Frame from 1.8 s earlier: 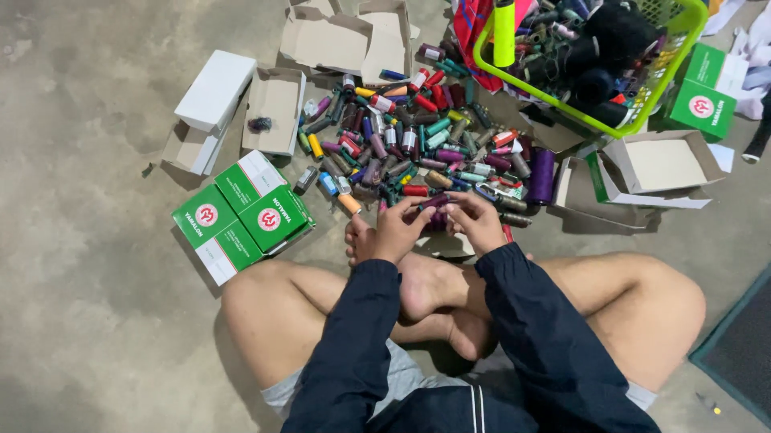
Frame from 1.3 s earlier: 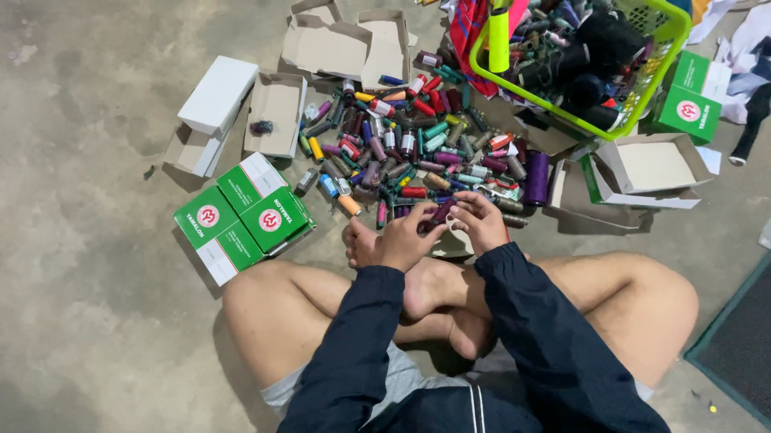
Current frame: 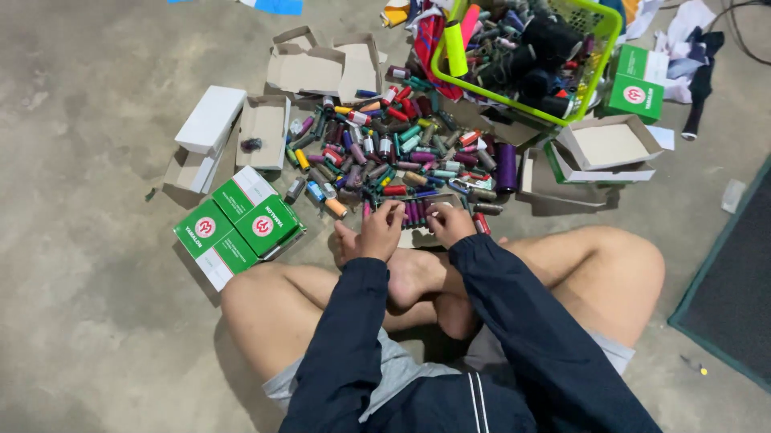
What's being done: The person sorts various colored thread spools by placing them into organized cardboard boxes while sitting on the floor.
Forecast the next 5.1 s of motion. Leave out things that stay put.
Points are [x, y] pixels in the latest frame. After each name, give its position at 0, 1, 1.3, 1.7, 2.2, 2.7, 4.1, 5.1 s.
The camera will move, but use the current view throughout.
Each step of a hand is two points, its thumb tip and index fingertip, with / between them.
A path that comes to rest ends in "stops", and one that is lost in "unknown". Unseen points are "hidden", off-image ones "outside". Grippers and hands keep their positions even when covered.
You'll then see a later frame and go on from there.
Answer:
dark purple thread spool: [399, 213] [444, 271] [414, 256] [430, 256] [406, 233] [409, 226] [415, 223] [402, 225]
left hand: [401, 207]/[404, 208] [454, 273]/[446, 267] [424, 256]/[421, 250] [438, 253]/[438, 248] [420, 229]/[420, 226] [419, 223]/[419, 220] [428, 219]/[432, 215] [416, 218]/[420, 219]
right hand: [430, 218]/[427, 212] [458, 278]/[461, 270] [434, 285]/[438, 282] [439, 271]/[441, 262] [473, 213]/[471, 207] [480, 179]/[478, 168] [463, 220]/[467, 204] [452, 215]/[450, 202]

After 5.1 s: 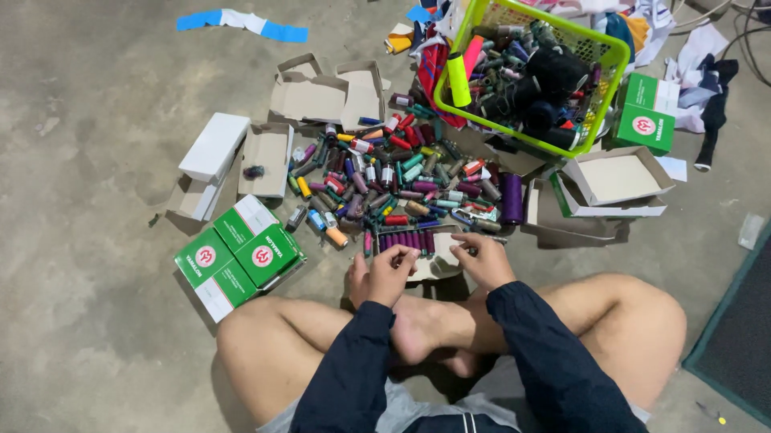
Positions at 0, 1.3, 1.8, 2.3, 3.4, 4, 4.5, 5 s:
dark purple thread spool: [400, 259] [389, 239] [388, 248] [382, 246] [424, 260] [419, 255] [414, 245] [419, 247]
left hand: [414, 252]/[418, 253] [404, 235]/[403, 228] [400, 246]/[399, 242] [392, 241]/[394, 237] [416, 271]/[409, 233] [416, 266]/[415, 249] [414, 255]/[409, 242] [413, 257]/[413, 241]
right hand: [451, 249]/[450, 235] [461, 242]/[466, 234] [479, 207]/[480, 198] [474, 198]/[477, 187] [436, 264]/[434, 245] [460, 240]/[455, 231] [510, 183]/[509, 174] [450, 236]/[447, 209]

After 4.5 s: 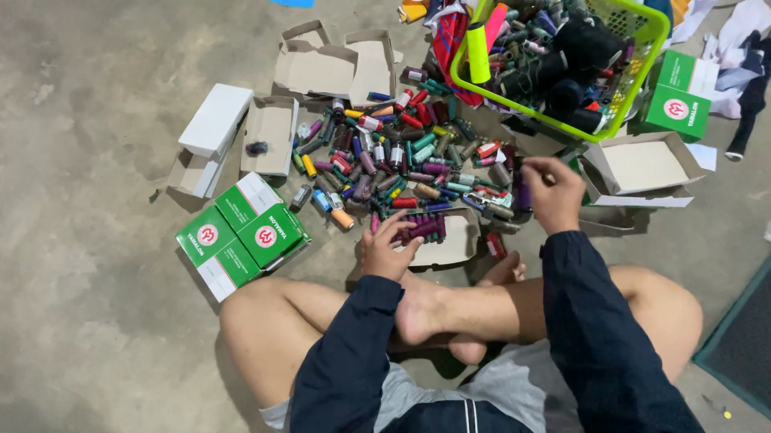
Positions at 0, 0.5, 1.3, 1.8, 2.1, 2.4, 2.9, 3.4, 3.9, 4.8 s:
right hand: [525, 167]/[525, 158] [459, 221]/[457, 194] [517, 184]/[517, 169] [490, 210]/[488, 192] [470, 230]/[479, 225] [482, 210]/[485, 207] [477, 221]/[476, 223] [456, 216]/[455, 208] [455, 225]/[450, 219] [438, 235]/[437, 229]

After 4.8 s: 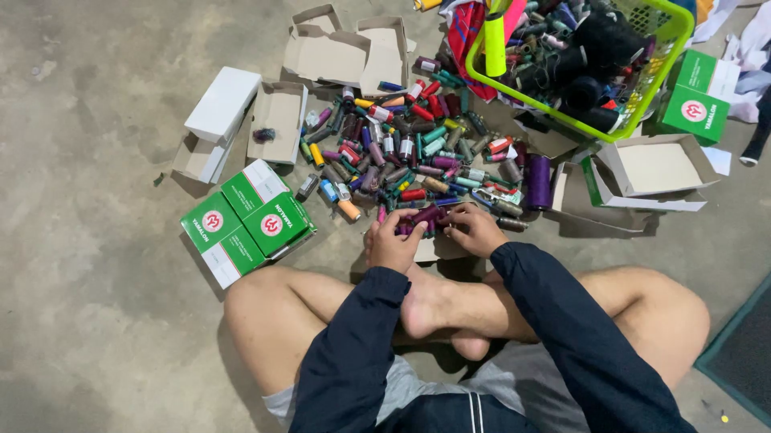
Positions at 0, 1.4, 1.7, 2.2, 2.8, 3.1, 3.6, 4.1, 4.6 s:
dark purple thread spool: [425, 215] [467, 218] [464, 219] [451, 216] stops
left hand: [425, 228]/[417, 218] [430, 230]/[434, 215] [426, 231]/[428, 220] [420, 227]/[423, 218] [423, 236]/[427, 228] [425, 242]/[433, 237] [467, 319]/[456, 279] outside/[497, 412] outside/[494, 428]
right hand: [447, 229]/[445, 223] [452, 226]/[461, 211] [463, 234]/[463, 219] [464, 238]/[457, 216] [459, 268]/[461, 249] [458, 273]/[460, 252] [475, 344]/[478, 302] outside/[543, 410] outside/[460, 383]

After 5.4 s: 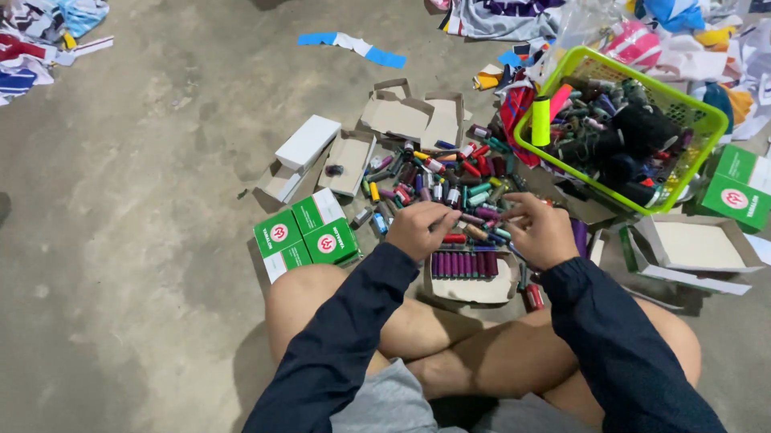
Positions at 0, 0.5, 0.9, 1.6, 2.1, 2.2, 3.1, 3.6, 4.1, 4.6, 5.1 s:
maroon thread spool with white label: [408, 148] [408, 148] [411, 147] [443, 169] [483, 236] [489, 241] [502, 263] stops
left hand: [459, 216]/[453, 216] [421, 190]/[417, 198] [415, 150]/[401, 150] [438, 181]/[433, 167] [482, 250]/[476, 234] [488, 257]/[482, 241] [440, 276]/[428, 271] [430, 268]/[424, 266] [428, 263]/[423, 263] [445, 224]/[447, 218] [478, 154]/[480, 137]
right hand: [511, 230]/[501, 199] [484, 249]/[477, 231] [482, 245]/[473, 221] [485, 216]/[485, 189] [496, 244]/[493, 237] [498, 242]/[496, 237] [510, 256]/[513, 253] [514, 280]/[521, 274] [513, 273]/[511, 265] [506, 229]/[504, 212] [511, 198]/[508, 193]

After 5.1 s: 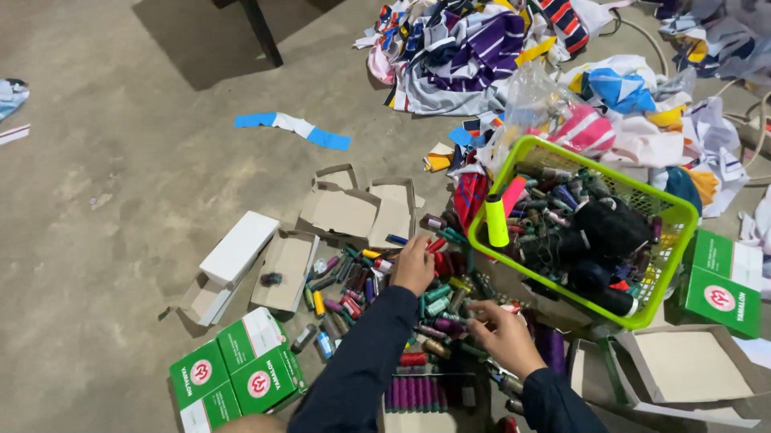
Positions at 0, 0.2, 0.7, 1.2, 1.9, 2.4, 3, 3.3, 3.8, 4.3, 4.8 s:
purple thread spool with white label: [434, 223] [446, 218] [431, 272] [400, 381] [407, 428] [411, 408] stops
left hand: [432, 255]/[432, 235] [440, 243]/[441, 215] [439, 248]/[441, 236] [406, 397]/[398, 352] outside/[404, 422] [402, 417]/[401, 391] [406, 425]/[404, 400] [398, 413]/[391, 396] [400, 411]/[394, 395] [399, 412]/[396, 395] [400, 418]/[402, 395]
right hand: [470, 322]/[466, 311] [474, 317]/[471, 308] [476, 318]/[475, 309] [459, 347]/[458, 331] [429, 431]/[423, 406] [426, 418]/[429, 384] [423, 416]/[428, 386] [423, 413]/[425, 385] [420, 416]/[422, 388] [423, 419]/[423, 392] [415, 423]/[417, 387]

